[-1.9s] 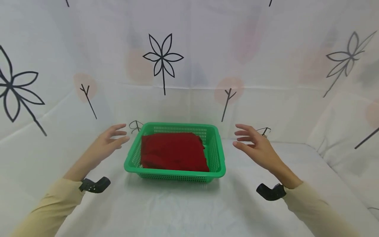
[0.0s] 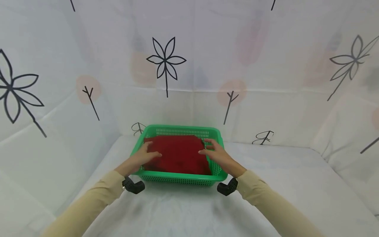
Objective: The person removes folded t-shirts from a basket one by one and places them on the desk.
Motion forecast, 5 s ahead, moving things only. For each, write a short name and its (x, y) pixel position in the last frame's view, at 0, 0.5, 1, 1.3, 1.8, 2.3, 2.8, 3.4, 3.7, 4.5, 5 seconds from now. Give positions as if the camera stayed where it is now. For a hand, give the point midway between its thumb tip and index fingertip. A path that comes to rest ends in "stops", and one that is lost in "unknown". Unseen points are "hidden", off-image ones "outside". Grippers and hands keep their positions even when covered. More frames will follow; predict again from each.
folded red t-shirt: (176, 155) (176, 155) (176, 155) (176, 155) (177, 154) (177, 153) (177, 152) (178, 153) (178, 153) (178, 151) (178, 146)
left hand: (160, 148) (161, 146) (161, 145) (162, 145) (163, 146) (159, 147) (162, 145) (164, 148) (164, 148) (165, 142) (162, 134)
right hand: (207, 146) (205, 148) (202, 149) (202, 148) (201, 150) (200, 149) (202, 146) (204, 148) (203, 149) (202, 145) (203, 136)

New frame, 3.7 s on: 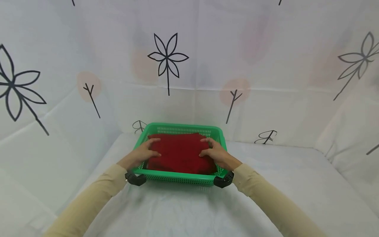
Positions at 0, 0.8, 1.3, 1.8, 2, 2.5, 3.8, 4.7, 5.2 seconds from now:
folded red t-shirt: (179, 153) (179, 151) (180, 146) (180, 140) (181, 138) (185, 136) (219, 139) (251, 148) (269, 152)
left hand: (165, 147) (166, 142) (163, 133) (162, 127) (162, 125) (166, 122) (195, 123) (227, 129) (244, 134)
right hand: (205, 148) (204, 145) (205, 136) (206, 130) (208, 127) (213, 126) (250, 127) (285, 137) (306, 142)

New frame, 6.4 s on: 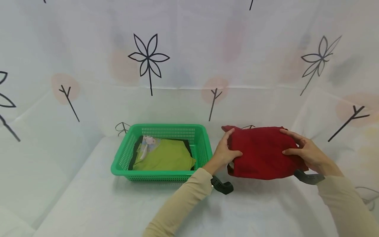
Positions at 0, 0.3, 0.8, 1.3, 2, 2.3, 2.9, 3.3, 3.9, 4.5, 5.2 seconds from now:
folded red t-shirt: (264, 153) (265, 156) (263, 162) (258, 165) (255, 167) stops
left hand: (245, 141) (246, 144) (244, 151) (239, 155) (237, 158) (237, 159) (237, 160) (241, 161) (247, 168) (247, 158) (235, 143)
right hand: (288, 140) (288, 143) (285, 148) (279, 152) (277, 158) (278, 161) (279, 162) (279, 161) (278, 156) (280, 152) (273, 146)

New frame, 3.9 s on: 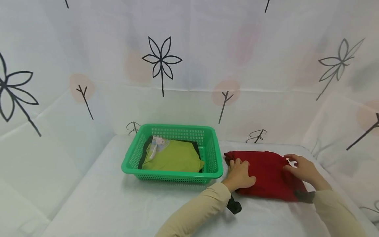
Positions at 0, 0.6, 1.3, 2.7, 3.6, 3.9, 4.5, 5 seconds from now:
left hand: (257, 173) (258, 164) (245, 147) (195, 134) (162, 133) (157, 135) (157, 141) (158, 147)
right hand: (291, 163) (293, 159) (286, 152) (247, 139) (215, 139) (209, 141) (200, 146) (199, 151)

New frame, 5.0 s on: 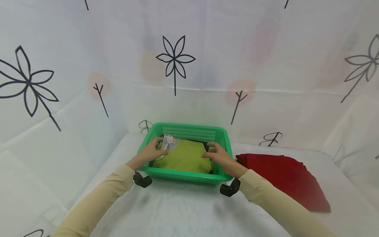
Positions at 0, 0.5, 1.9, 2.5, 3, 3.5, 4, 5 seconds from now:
right hand: (210, 150) (209, 153) (205, 152) (206, 151) (203, 153) (203, 154) (204, 150) (205, 155)

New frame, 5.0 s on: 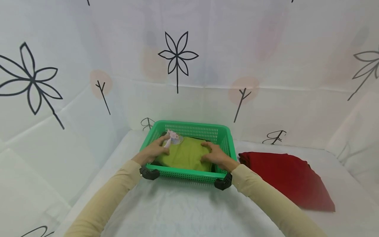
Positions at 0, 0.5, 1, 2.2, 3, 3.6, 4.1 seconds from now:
folded lime green t-shirt: (184, 153) (185, 152) (184, 152) (186, 146) (187, 145) stops
left hand: (174, 145) (175, 143) (174, 141) (174, 137) (174, 140) (173, 151) (172, 146)
right hand: (207, 153) (209, 151) (207, 151) (207, 140) (206, 138) stops

